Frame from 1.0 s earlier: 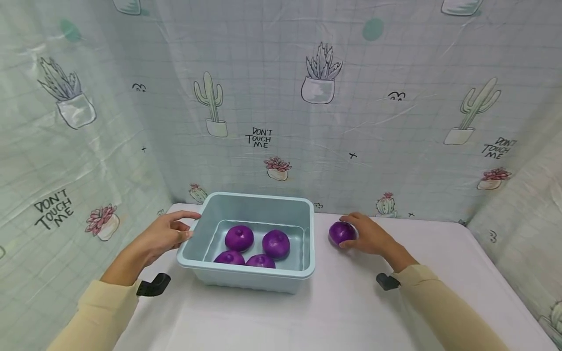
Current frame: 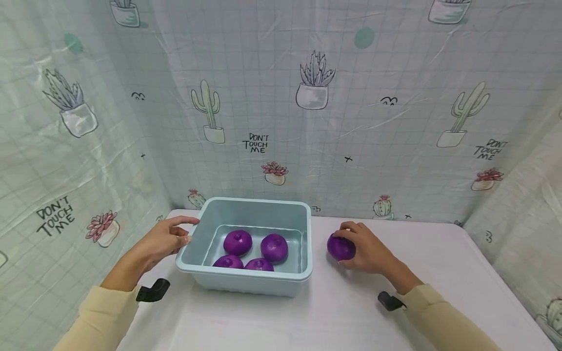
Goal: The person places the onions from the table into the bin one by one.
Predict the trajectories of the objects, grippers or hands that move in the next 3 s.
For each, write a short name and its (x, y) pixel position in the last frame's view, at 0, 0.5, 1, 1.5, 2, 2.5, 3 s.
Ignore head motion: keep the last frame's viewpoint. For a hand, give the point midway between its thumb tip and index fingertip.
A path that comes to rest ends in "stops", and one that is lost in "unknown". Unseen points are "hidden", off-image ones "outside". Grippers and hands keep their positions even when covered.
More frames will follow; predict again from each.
purple onion: (341, 247) (348, 247) (330, 251) (298, 245) (281, 252) (280, 257) (283, 264)
right hand: (335, 252) (343, 254) (326, 258) (293, 254) (277, 258) (277, 262) (287, 267)

